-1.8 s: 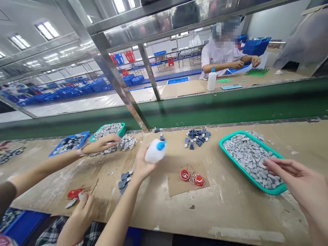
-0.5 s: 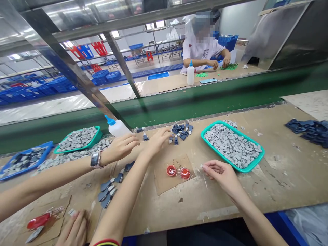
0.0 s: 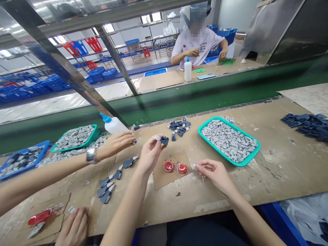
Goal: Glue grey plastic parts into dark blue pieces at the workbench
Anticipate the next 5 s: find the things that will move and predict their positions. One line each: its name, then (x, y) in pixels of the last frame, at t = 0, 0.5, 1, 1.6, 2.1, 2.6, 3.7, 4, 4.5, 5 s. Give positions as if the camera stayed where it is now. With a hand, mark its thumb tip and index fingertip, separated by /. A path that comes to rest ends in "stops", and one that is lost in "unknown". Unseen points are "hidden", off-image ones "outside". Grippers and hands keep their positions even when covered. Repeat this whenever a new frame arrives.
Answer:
dark blue plastic piece: (163, 141) (152, 169) (152, 174) (158, 173) (160, 175) (154, 175) (156, 180) (157, 180) (155, 181) (168, 176)
small grey plastic part: (195, 166) (187, 168) (183, 168) (186, 168) (185, 167) (234, 124) hidden hidden hidden hidden
small grey plastic part: hidden hidden hidden hidden hidden hidden (231, 133) (192, 163) (182, 169) (176, 175)
left hand: (161, 141)/(165, 136) (148, 168)/(151, 161) (152, 174)/(152, 166) (156, 174)/(156, 168) (159, 176)/(157, 170) (154, 176)/(151, 170) (155, 181)/(152, 175) (154, 181)/(153, 172) (154, 182)/(152, 175) (170, 179)/(165, 174)
right hand: (197, 166)/(197, 167) (188, 167)/(189, 169) (185, 169)/(185, 170) (187, 167)/(187, 169) (186, 167)/(187, 168) (232, 127)/(233, 127) (231, 135)/(231, 135) (194, 164)/(196, 163) (182, 169)/(186, 169) (178, 175)/(182, 175)

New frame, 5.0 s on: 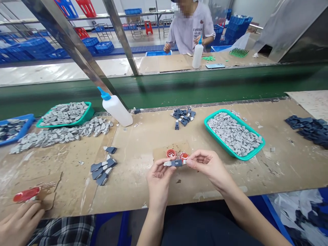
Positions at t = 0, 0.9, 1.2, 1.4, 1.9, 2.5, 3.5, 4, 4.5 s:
dark blue plastic piece: (176, 163) (186, 163) (141, 146) (128, 145) (125, 144) (125, 144) hidden hidden hidden
dark blue plastic piece: (177, 125) (177, 125) (177, 125) (177, 125) (176, 121) (163, 144) (161, 162) (183, 163) (185, 163)
small grey plastic part: (185, 162) (190, 164) (142, 144) (133, 144) (131, 141) (131, 141) hidden hidden hidden
small grey plastic part: hidden hidden hidden hidden (232, 129) (205, 149) (188, 157) (190, 162) (189, 164)
left hand: (175, 166)/(169, 161) (186, 168)/(183, 160) (144, 150)/(140, 145) (131, 144)/(129, 141) (184, 124)/(177, 117) (162, 147)/(161, 137) (160, 165)/(155, 158) (182, 166)/(178, 159) (186, 168)/(183, 159)
right hand: (186, 163)/(188, 163) (190, 162)/(187, 160) (223, 130)/(222, 129) (221, 129)/(222, 130) (228, 130)/(227, 129) (207, 150)/(203, 153) (189, 156)/(189, 159) (193, 161)/(192, 163) (189, 165)/(191, 160)

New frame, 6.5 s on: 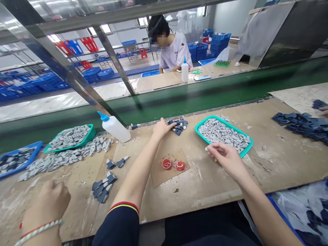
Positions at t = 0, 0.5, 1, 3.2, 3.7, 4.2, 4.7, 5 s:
dark blue plastic piece: (170, 123) (157, 134) (141, 157) (132, 156) (126, 158) stops
dark blue plastic piece: hidden hidden (167, 121) (167, 121) (167, 121) (164, 122) (148, 152) (147, 164)
small grey plastic part: (207, 148) (188, 161) (182, 165) hidden hidden hidden (131, 154) (131, 154)
small grey plastic part: hidden hidden hidden hidden (213, 130) (217, 130) (185, 160) (181, 164)
left hand: (176, 125)/(167, 123) (158, 138)/(156, 131) (142, 160)/(143, 156) (137, 159)/(132, 152) (156, 125)/(154, 123) (166, 119)/(164, 118) (145, 149)/(146, 145) (144, 164)/(144, 159)
right hand: (209, 148)/(207, 149) (189, 161)/(190, 162) (182, 165)/(185, 166) (216, 133)/(217, 132) (213, 131)/(214, 128) (217, 129)/(214, 131) (186, 161)/(186, 160) (181, 165)/(183, 166)

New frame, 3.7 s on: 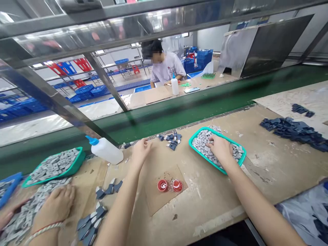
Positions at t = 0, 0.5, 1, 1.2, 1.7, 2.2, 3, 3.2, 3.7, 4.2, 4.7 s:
dark blue plastic piece: (160, 137) (159, 139) (143, 175) (142, 191) (159, 194) (174, 193) (130, 185) (125, 180) (118, 184) stops
dark blue plastic piece: hidden hidden hidden hidden hidden hidden hidden hidden hidden (155, 153) (148, 153)
small grey plastic part: (209, 142) (211, 144) (183, 181) (178, 186) (180, 186) (180, 194) (135, 184) (128, 177) (125, 179) stops
small grey plastic part: hidden hidden hidden hidden hidden hidden hidden hidden (222, 155) (211, 152) (178, 186)
left hand: (151, 143)/(148, 141) (160, 136)/(159, 134) (139, 173)/(141, 168) (139, 191)/(139, 185) (157, 198)/(153, 190) (175, 197)/(173, 187) (139, 185)/(124, 174) (127, 183)/(119, 169) (182, 147)/(173, 143) (156, 155)/(156, 155) (152, 154)/(150, 152)
right hand: (208, 144)/(209, 141) (211, 144)/(209, 145) (183, 182)/(183, 180) (178, 187)/(182, 188) (180, 187)/(183, 188) (178, 194)/(183, 192) (226, 155)/(225, 155) (226, 156)/(226, 158) (224, 155)/(225, 157) (209, 157)/(208, 157) (178, 186)/(181, 188)

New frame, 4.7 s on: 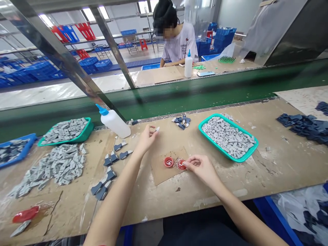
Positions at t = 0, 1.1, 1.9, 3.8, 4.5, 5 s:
dark blue plastic piece: (155, 130) (176, 165) (187, 167) hidden (134, 143) (134, 143)
dark blue plastic piece: hidden hidden hidden hidden (170, 128) (152, 162)
small grey plastic part: (183, 163) (182, 165) (192, 169) hidden (139, 141) (139, 141)
small grey plastic part: hidden hidden hidden (216, 152) (183, 161) (186, 162)
left hand: (158, 131)/(156, 129) (176, 168)/(172, 159) (186, 171)/(183, 162) unknown
right hand: (183, 163)/(186, 165) (183, 164)/(186, 167) (191, 169)/(192, 168) (219, 150)/(219, 151) (184, 161)/(186, 164) (187, 160)/(189, 164)

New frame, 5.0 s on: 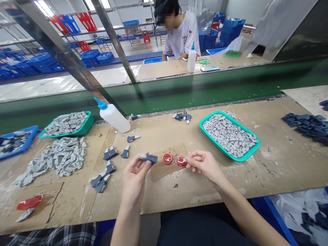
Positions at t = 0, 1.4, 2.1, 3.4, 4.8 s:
dark blue plastic piece: (150, 159) (183, 167) (184, 162) (134, 142) (134, 142)
dark blue plastic piece: hidden hidden hidden (185, 113) (149, 145)
small grey plastic part: (185, 159) (186, 164) hidden (139, 138) hidden
small grey plastic part: hidden hidden hidden (221, 131) (182, 160)
left hand: (151, 161)/(148, 153) (179, 175)/(181, 165) (186, 166)/(178, 149) (191, 118)/(186, 109) (145, 143)/(146, 138)
right hand: (185, 158)/(187, 161) (186, 165)/(185, 163) (192, 158)/(188, 166) (221, 132)/(221, 134) (183, 162)/(185, 163)

